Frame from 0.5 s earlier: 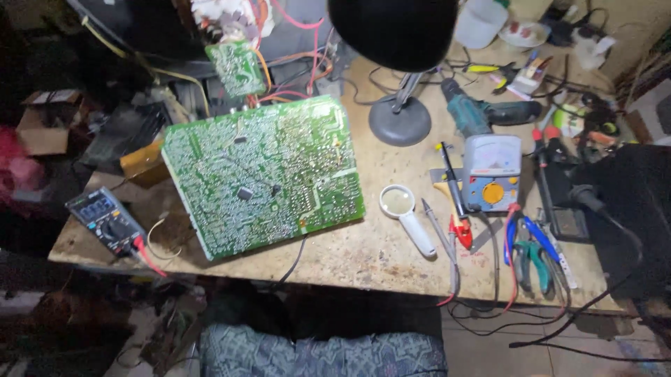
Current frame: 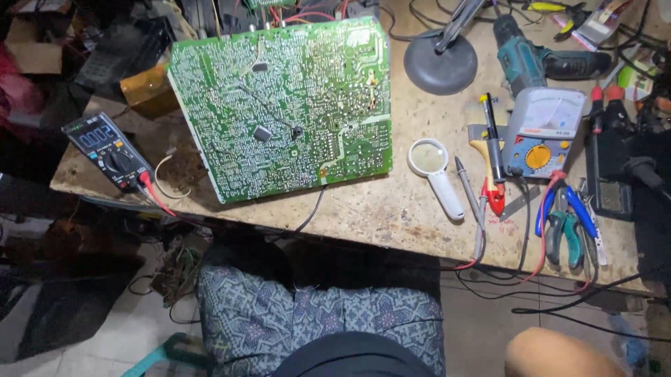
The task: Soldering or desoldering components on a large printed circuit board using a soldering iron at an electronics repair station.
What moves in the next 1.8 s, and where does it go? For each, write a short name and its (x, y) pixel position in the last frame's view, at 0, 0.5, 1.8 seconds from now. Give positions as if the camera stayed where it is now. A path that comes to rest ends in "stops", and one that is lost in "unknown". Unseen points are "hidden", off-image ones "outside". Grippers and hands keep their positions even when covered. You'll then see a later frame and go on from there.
white headband magnifier: hidden (379, 261) outside

